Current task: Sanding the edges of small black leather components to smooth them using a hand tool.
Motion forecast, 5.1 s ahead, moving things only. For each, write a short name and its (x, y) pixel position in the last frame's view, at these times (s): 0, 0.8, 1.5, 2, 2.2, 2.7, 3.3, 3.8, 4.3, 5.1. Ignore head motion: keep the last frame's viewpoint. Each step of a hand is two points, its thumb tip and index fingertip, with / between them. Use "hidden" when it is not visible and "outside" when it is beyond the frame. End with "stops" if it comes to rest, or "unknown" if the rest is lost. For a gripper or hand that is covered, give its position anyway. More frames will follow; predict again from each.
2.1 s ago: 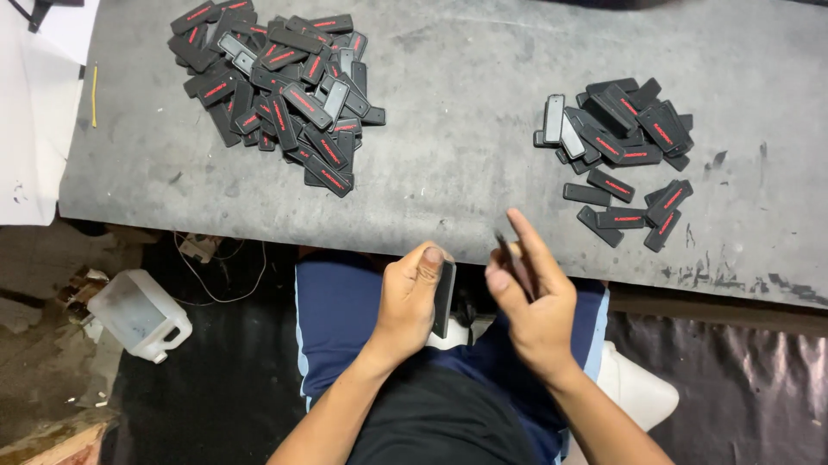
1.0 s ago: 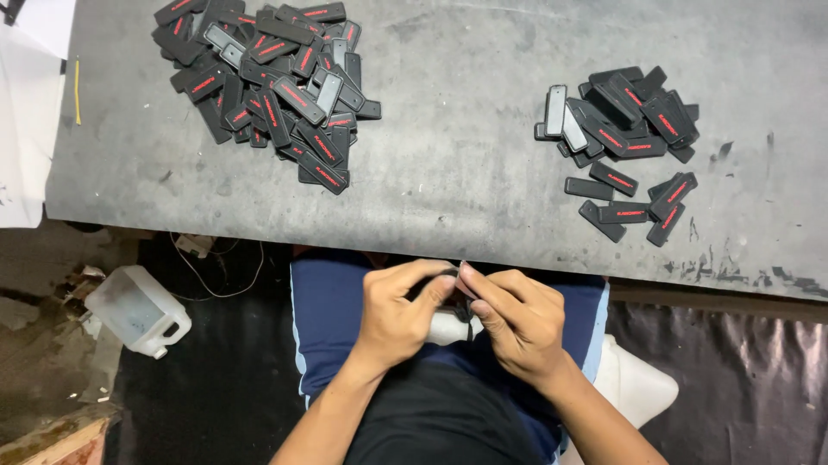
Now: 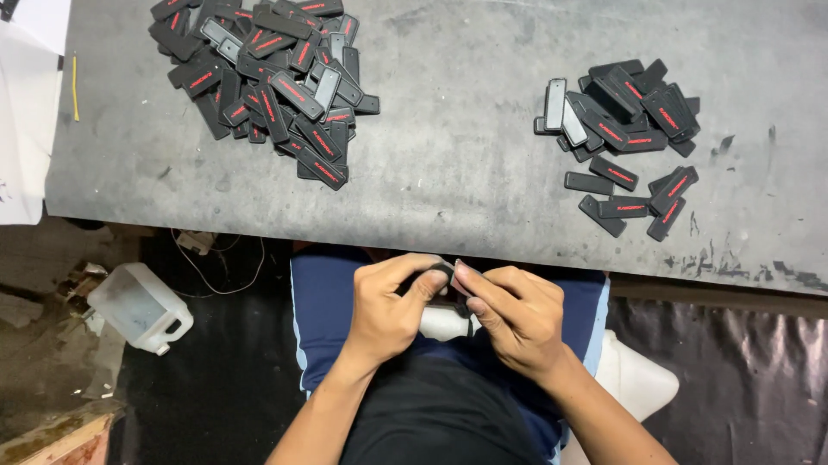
black leather tag with red lettering: (441, 269) (439, 270) (458, 306) (436, 278) (427, 284) (440, 286) (436, 312) stops
folded reddish-brown sandpaper strip: (463, 282) (461, 293) (489, 244) (488, 306) (464, 316) (441, 322) (459, 293) (461, 280) (446, 325) (449, 315)
left hand: (442, 269)/(449, 277) (441, 279)/(446, 272) (465, 313)/(466, 306) (412, 242)/(436, 257) (410, 237)/(433, 263) (439, 248)/(446, 280) (447, 248)/(453, 289) (445, 253)/(451, 288) (445, 265)/(453, 297) (442, 264)/(452, 294)
right hand: (466, 294)/(451, 264) (462, 314)/(457, 287) (495, 266)/(488, 219) (452, 314)/(485, 267) (432, 329)/(461, 283) (433, 334)/(421, 317) (463, 308)/(451, 283) (469, 294)/(455, 268) (446, 340)/(433, 321) (455, 323)/(435, 308)

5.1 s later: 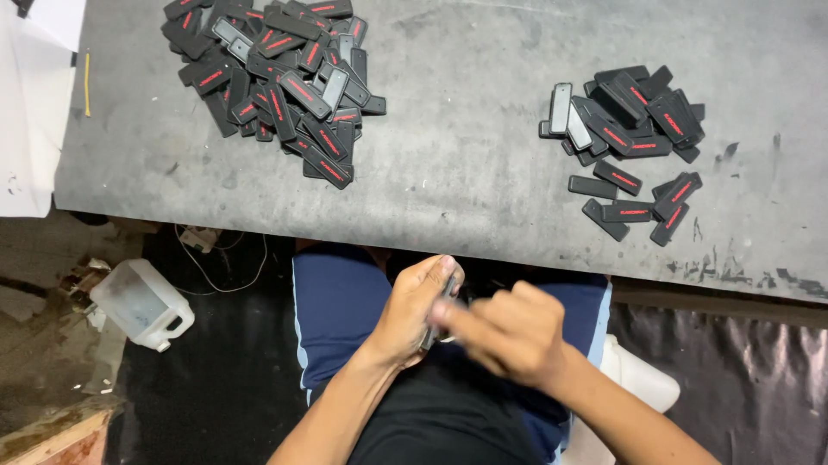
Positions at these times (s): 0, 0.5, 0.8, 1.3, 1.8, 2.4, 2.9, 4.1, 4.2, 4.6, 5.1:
black leather tag with red lettering: (437, 310) (436, 301) (435, 303) (438, 314) (442, 298) (426, 303) (450, 299) (445, 275) (446, 279) (445, 269) (433, 279)
folded reddish-brown sandpaper strip: (452, 313) (447, 316) (450, 302) (472, 250) (476, 269) (465, 286) (496, 299) (467, 291) (464, 291) (465, 288) (509, 278)
left hand: (445, 262)/(455, 292) (441, 255)/(448, 287) (439, 252)/(448, 286) (446, 257)/(456, 292) (425, 252)/(444, 287) (406, 250)/(424, 274) (451, 301)/(454, 289) (454, 291)/(457, 285) (461, 302)/(462, 302) (445, 273)/(450, 286) (436, 280)/(446, 294)
right hand: (458, 320)/(438, 305) (451, 326)/(438, 309) (453, 319)/(440, 295) (476, 264)/(466, 236) (425, 345)/(480, 225) (419, 365)/(467, 251) (458, 324)/(513, 252) (467, 313)/(460, 283) (467, 310)/(461, 281) (472, 306)/(455, 276) (515, 296)/(498, 261)

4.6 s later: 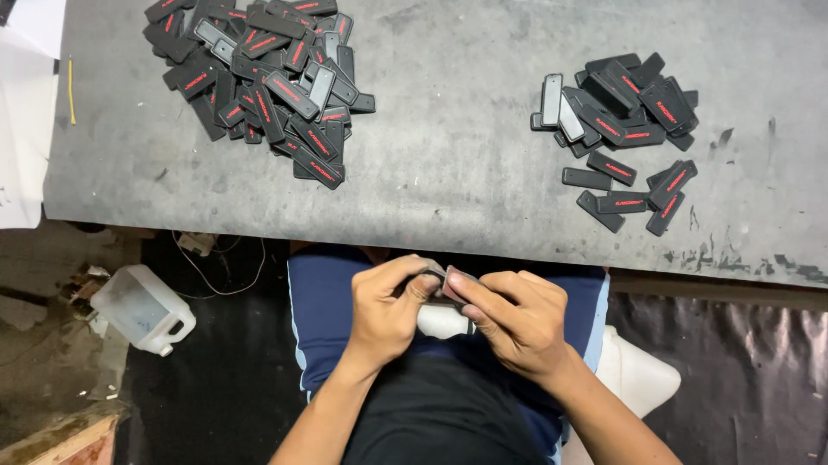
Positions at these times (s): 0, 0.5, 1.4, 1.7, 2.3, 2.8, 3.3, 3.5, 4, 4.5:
black leather tag with red lettering: (433, 269) (421, 279) (343, 171) (331, 151) (307, 152) stops
black leather tag: (551, 99) (551, 99) (551, 99) (551, 99) (545, 101) (476, 140) (414, 238) (429, 260) (425, 276) (428, 289)
folded reddish-brown sandpaper strip: (458, 285) (503, 275) (528, 248) (588, 165) (582, 119) (523, 153) (470, 249) (465, 247) (451, 251) (446, 258)
left hand: (438, 271)/(444, 284) (429, 278)/(439, 292) (335, 175)/(345, 157) (333, 163)/(323, 136) (365, 216)/(375, 214) (410, 209)/(424, 200) (406, 204)/(428, 215) (428, 224)/(451, 235) (427, 232)/(452, 260) (434, 238)/(453, 263)
right hand: (465, 304)/(448, 273) (510, 293)/(491, 257) (504, 251)/(516, 217) (562, 172)/(601, 133) (578, 126)/(607, 84) (498, 167)/(548, 106) (477, 261)/(476, 221) (476, 263)/(461, 228) (460, 266)/(448, 235) (454, 271)/(444, 241)

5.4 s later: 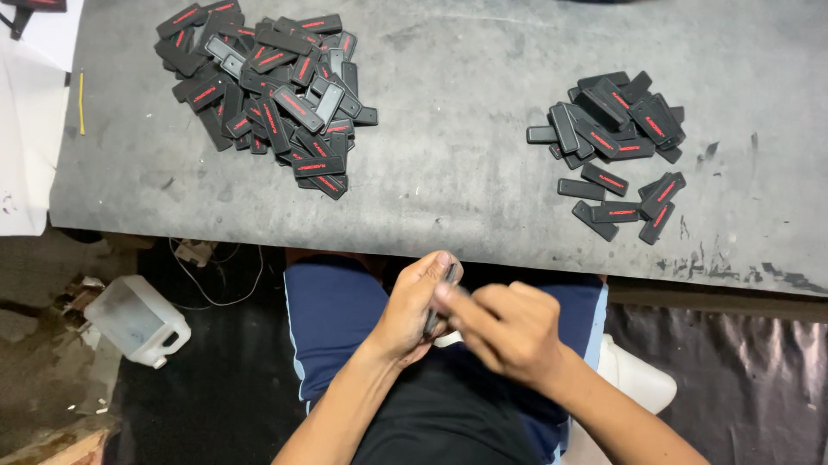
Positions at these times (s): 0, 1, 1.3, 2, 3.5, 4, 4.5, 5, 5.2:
black leather tag: (437, 302) (441, 306) (442, 302) (442, 298) (435, 313) (433, 317) (444, 322) (438, 277) (450, 281)
folded reddish-brown sandpaper strip: (453, 300) (453, 300) (436, 342) (438, 333) (450, 304) (488, 268) (479, 252) (492, 289) (479, 290)
left hand: (442, 252)/(452, 284) (445, 261)/(456, 288) (446, 258)/(450, 291) (446, 260)/(452, 289) (438, 269)/(451, 292) (425, 271)/(444, 295) (437, 283)/(450, 295) (443, 283)/(441, 273) (452, 290)/(460, 282)
right hand: (456, 319)/(442, 294) (463, 313)/(443, 287) (438, 355)/(421, 334) (436, 342)/(426, 324) (455, 313)/(440, 295) (455, 329)/(483, 229) (447, 301)/(479, 213) (496, 312)/(484, 269) (483, 314)/(479, 278)

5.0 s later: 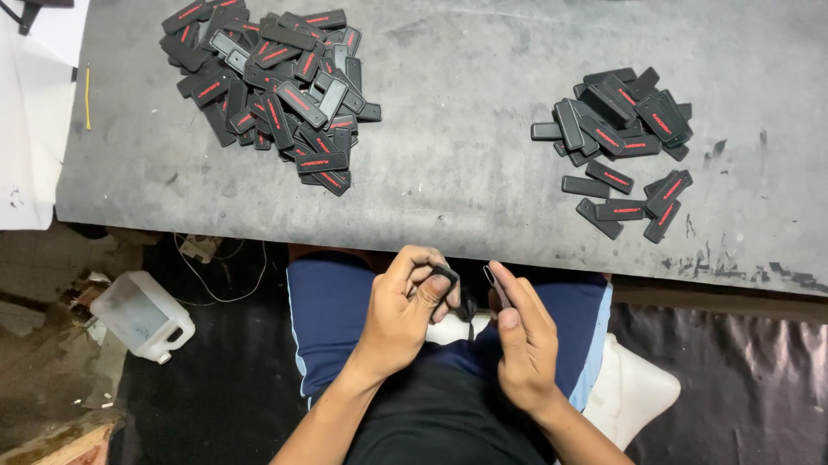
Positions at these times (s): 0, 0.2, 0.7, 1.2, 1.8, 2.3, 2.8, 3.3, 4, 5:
black leather tag: (442, 274) (455, 279) (456, 289) (453, 294) (446, 273) (450, 296) (442, 275) (450, 300) (448, 307) (430, 284)
folded reddish-brown sandpaper strip: (498, 287) (484, 288) (469, 285) (465, 287) (466, 291) (468, 290) (463, 293) (458, 276) (477, 257) (444, 312)
left hand: (448, 280)/(446, 269) (456, 287)/(465, 279) (469, 298)/(474, 299) (468, 302)/(473, 302) (444, 283)/(452, 280) (472, 307)/(466, 308) (447, 287)/(452, 286) (446, 300)/(457, 304) (448, 299)/(453, 322) (424, 250)/(437, 276)
right hand: (501, 310)/(490, 266) (488, 312)/(485, 276) (479, 306)/(468, 274) (475, 309)/(465, 276) (473, 312)/(462, 279) (477, 311)/(465, 281) (469, 315)/(462, 286) (467, 299)/(454, 272) (492, 273)/(468, 245) (439, 328)/(425, 308)

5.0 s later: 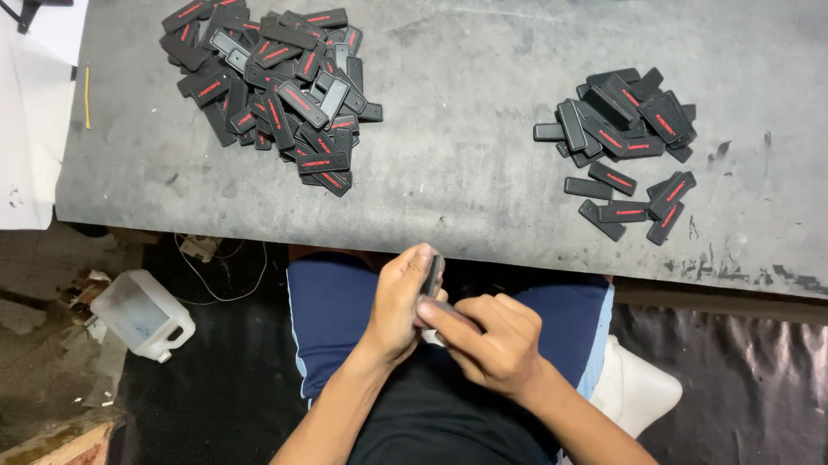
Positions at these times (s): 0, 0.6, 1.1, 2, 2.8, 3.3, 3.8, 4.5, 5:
black leather tag: (430, 284) (437, 288) (435, 304) (428, 285) (432, 288) (435, 304) (432, 305) (438, 293) (433, 305)
folded reddish-brown sandpaper strip: (444, 313) (446, 318) (466, 278) (493, 271) (438, 325) (469, 276) (469, 280) (449, 323) (464, 287)
left hand: (423, 250)/(436, 276) (439, 249)/(448, 282) (441, 248)/(447, 279) (425, 244)/(437, 273) (433, 250)/(440, 277) (441, 251)/(451, 280) stops
right hand: (438, 328)/(425, 309) (446, 338)/(423, 312) (460, 297)/(445, 269) (514, 260)/(486, 258) (444, 345)/(421, 322) (463, 296)/(451, 267) (466, 294)/(448, 269) (445, 340)/(425, 317) (461, 303)/(440, 279)

